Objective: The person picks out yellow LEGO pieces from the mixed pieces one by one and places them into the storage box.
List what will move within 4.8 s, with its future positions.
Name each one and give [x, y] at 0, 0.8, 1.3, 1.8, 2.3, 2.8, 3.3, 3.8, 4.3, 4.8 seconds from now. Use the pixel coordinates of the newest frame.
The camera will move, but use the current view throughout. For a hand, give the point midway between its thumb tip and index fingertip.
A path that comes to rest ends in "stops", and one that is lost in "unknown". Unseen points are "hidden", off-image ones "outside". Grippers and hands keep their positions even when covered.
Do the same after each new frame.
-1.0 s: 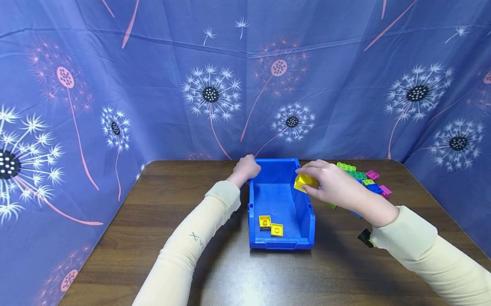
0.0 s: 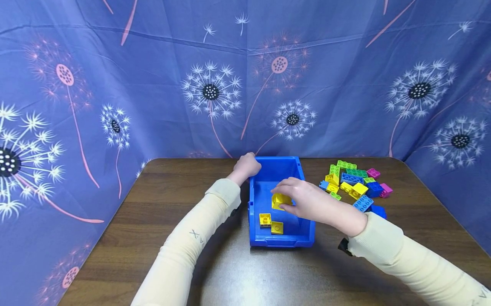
yellow square LEGO brick: [281, 201] [271, 218] [267, 225] [267, 227] stops
right hand: [281, 203] [270, 222] [267, 229] [267, 230] [267, 230] [269, 223] [278, 211] [292, 191] [311, 176] [325, 171]

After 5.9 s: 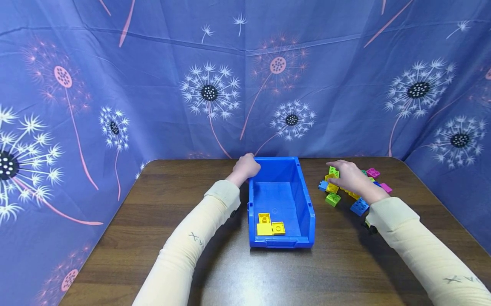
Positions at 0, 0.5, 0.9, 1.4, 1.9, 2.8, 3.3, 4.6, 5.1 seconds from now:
yellow square LEGO brick: [331, 178] [331, 178] [331, 178] [330, 178] [330, 177] [329, 174] [327, 171] [308, 173] [300, 182]
right hand: [334, 172] [333, 177] [335, 178] [335, 179] [336, 177] [334, 174] [332, 171] [314, 174] [305, 185]

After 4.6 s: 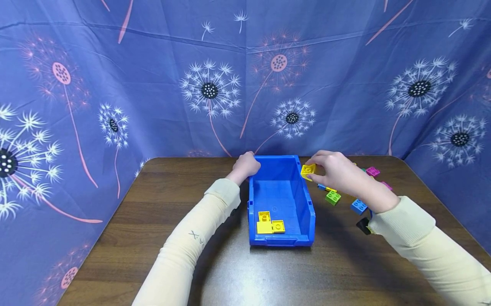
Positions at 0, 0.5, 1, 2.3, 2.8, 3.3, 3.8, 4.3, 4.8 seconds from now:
yellow square LEGO brick: [308, 172] [301, 181] [292, 197] [282, 221] [282, 224] [285, 227] [289, 228] stops
right hand: [315, 173] [305, 184] [296, 202] [285, 225] [284, 229] [285, 230] [285, 229] [286, 225] [288, 211]

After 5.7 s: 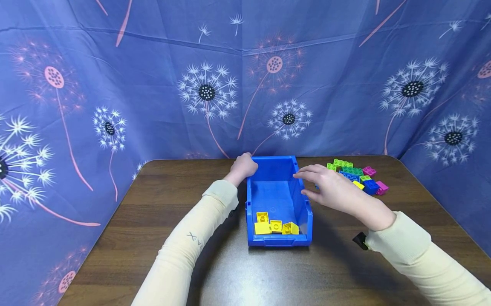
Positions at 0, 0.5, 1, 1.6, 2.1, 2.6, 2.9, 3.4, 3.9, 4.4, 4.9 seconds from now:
yellow square LEGO brick: [358, 185] [358, 185] [358, 185] [358, 185] [358, 185] [352, 185] [351, 184] [351, 184] [348, 181] [344, 177] [337, 173]
right hand: [303, 186] [318, 177] [331, 172] [346, 175] [354, 182] [357, 189] [358, 189] [358, 190] [355, 187] [349, 183] [343, 178]

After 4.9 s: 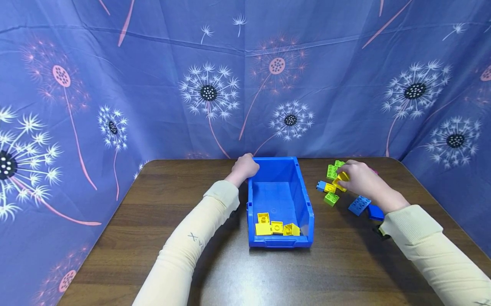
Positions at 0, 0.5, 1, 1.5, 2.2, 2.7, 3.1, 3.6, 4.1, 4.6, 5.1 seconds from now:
yellow square LEGO brick: [341, 179] [334, 175] [326, 176] [318, 182] [304, 190] [294, 198] [288, 204] [283, 211] [279, 214] stops
right hand: [345, 180] [338, 176] [330, 176] [320, 182] [306, 193] [295, 200] [288, 207] [283, 213] [280, 217] stops

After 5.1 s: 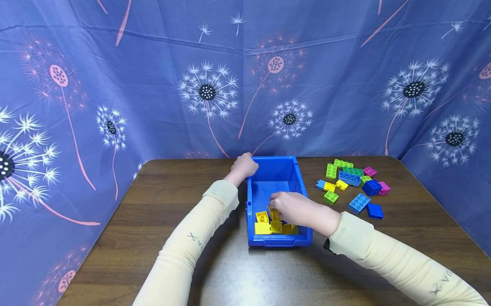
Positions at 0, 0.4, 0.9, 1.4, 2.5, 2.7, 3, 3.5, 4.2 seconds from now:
right hand: [277, 217] [276, 211] [280, 194] [297, 179] [333, 167] [337, 168] [342, 170] [346, 176] [345, 184]

